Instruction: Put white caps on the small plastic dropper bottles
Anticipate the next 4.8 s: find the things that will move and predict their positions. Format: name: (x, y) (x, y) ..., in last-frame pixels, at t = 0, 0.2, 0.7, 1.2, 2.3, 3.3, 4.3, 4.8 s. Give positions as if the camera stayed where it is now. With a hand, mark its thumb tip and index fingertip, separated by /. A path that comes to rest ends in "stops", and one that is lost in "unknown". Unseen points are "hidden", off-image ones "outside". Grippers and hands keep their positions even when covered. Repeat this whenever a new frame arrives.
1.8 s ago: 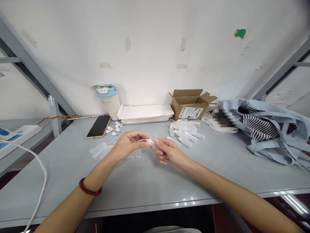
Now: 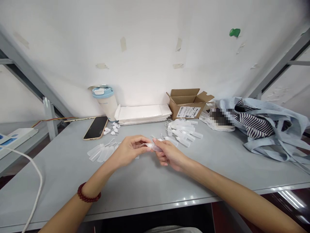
translucent plastic dropper bottle: (156, 148) (156, 148) (157, 147) (152, 142) (154, 144) (156, 144) (166, 133) hidden
small white bottle cap: (149, 146) (150, 146) (151, 146) (146, 142) (149, 144) (151, 145) (161, 133) hidden
left hand: (152, 148)/(153, 146) (153, 147)/(154, 145) (152, 147)/(153, 146) (150, 142)/(146, 151) (152, 145)/(145, 156) (152, 146)/(149, 150) (126, 130)/(126, 131) (111, 133)/(115, 131)
right hand: (153, 138)/(157, 152) (153, 138)/(156, 151) (153, 139)/(156, 151) (153, 139)/(156, 145) (153, 139)/(154, 145) (154, 136)/(159, 145) (165, 132)/(164, 130) (149, 143)/(150, 145)

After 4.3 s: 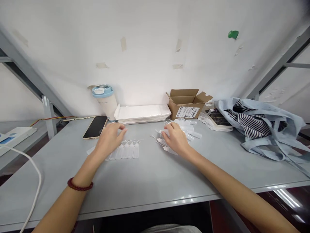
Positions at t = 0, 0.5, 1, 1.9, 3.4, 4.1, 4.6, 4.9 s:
translucent plastic dropper bottle: (136, 151) (136, 151) (137, 151) (150, 138) (149, 141) (153, 143) (155, 145) (155, 146)
small white bottle cap: hidden hidden hidden (138, 133) (144, 140) (149, 140) (149, 142) (149, 145)
left hand: (126, 129)/(126, 130) (111, 132)/(115, 130) (112, 135)/(116, 135) (140, 132)/(141, 132) (147, 138)/(144, 142) (150, 140)/(150, 140) (150, 139)/(150, 140) (151, 143)/(146, 152)
right hand: (164, 131)/(164, 129) (148, 142)/(149, 144) (137, 147)/(145, 154) (150, 141)/(153, 142) (153, 144)/(150, 139) (154, 137)/(154, 147) stops

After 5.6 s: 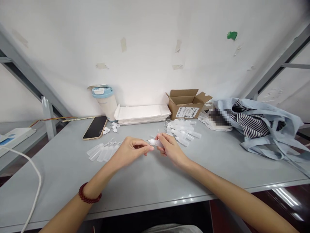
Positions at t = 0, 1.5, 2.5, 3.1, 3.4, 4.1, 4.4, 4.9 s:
translucent plastic dropper bottle: (158, 143) (158, 149) (154, 144) (155, 142) (162, 135) hidden hidden hidden
small white bottle cap: (152, 142) (152, 149) (150, 144) (150, 143) (157, 134) hidden hidden hidden
left hand: (153, 146)/(150, 155) (156, 150)/(151, 160) (151, 142)/(149, 154) (148, 143)/(146, 150) (118, 129)/(122, 127) unknown
right hand: (157, 135)/(158, 142) (154, 139)/(160, 148) (156, 143)/(151, 144) (156, 139)/(161, 150) (162, 133)/(161, 138) (150, 147)/(148, 148) (135, 152)/(141, 155) (135, 148)/(140, 153)

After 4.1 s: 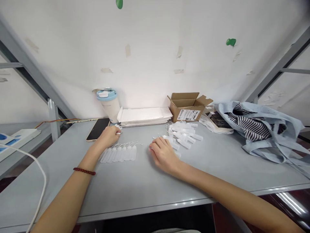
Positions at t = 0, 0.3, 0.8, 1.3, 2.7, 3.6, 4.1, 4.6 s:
translucent plastic dropper bottle: (133, 153) (133, 153) (136, 149) (152, 142) (155, 143) (161, 142) (161, 144) (162, 140)
small white bottle cap: hidden (122, 129) (126, 131) (142, 135) (148, 143) (151, 141) (152, 144) (153, 139)
right hand: (152, 148)/(150, 149) (138, 153)/(143, 157) (137, 150)/(142, 154) (152, 146)/(156, 145) (156, 147)/(154, 144) (158, 138)/(159, 150) (159, 137)/(161, 151) (161, 134)/(163, 147)

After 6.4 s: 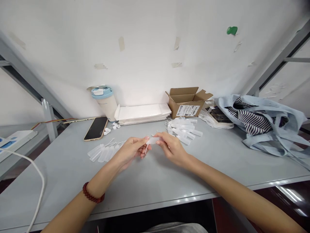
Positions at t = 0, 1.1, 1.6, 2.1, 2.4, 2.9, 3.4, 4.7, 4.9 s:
translucent plastic dropper bottle: (154, 140) (155, 138) (156, 140) (162, 133) (168, 135) hidden hidden hidden hidden
small white bottle cap: (148, 142) (148, 141) (151, 142) (156, 133) (162, 136) hidden hidden hidden hidden
translucent plastic dropper bottle: hidden hidden hidden hidden (126, 152) (126, 152) (127, 152) (154, 140) (153, 141)
small white bottle cap: hidden hidden hidden hidden hidden hidden (117, 131) (145, 135) (147, 136)
left hand: (150, 137)/(149, 151) (151, 137)/(150, 151) (153, 141)/(147, 154) (146, 138)/(147, 136) (109, 132)/(112, 130) (104, 137)/(108, 134) (117, 133)/(117, 129) (148, 136)/(146, 134) (149, 136)/(147, 135)
right hand: (158, 141)/(153, 139) (158, 138)/(152, 136) (158, 136)/(155, 140) (161, 133)/(160, 134) (166, 133)/(165, 133) (144, 159)/(147, 161) (128, 149)/(135, 157) (153, 142)/(157, 142) (153, 142)/(157, 143)

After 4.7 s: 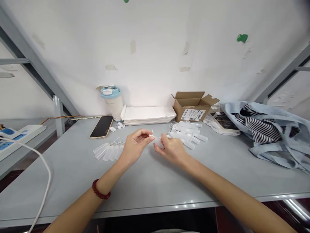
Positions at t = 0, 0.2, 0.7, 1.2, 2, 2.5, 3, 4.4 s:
left hand: (155, 137)/(152, 135) (156, 137)/(153, 136) (151, 133)/(151, 141) (153, 137)/(148, 146) (154, 140)/(150, 149) (153, 136)/(151, 148) (154, 143)/(152, 144) (154, 140)/(148, 151)
right hand: (157, 144)/(162, 144) (158, 143)/(162, 145) (158, 140)/(162, 145) (159, 139)/(159, 142) (156, 144)/(158, 143) (156, 144)/(156, 141) (154, 145)/(159, 143) (155, 138)/(157, 151)

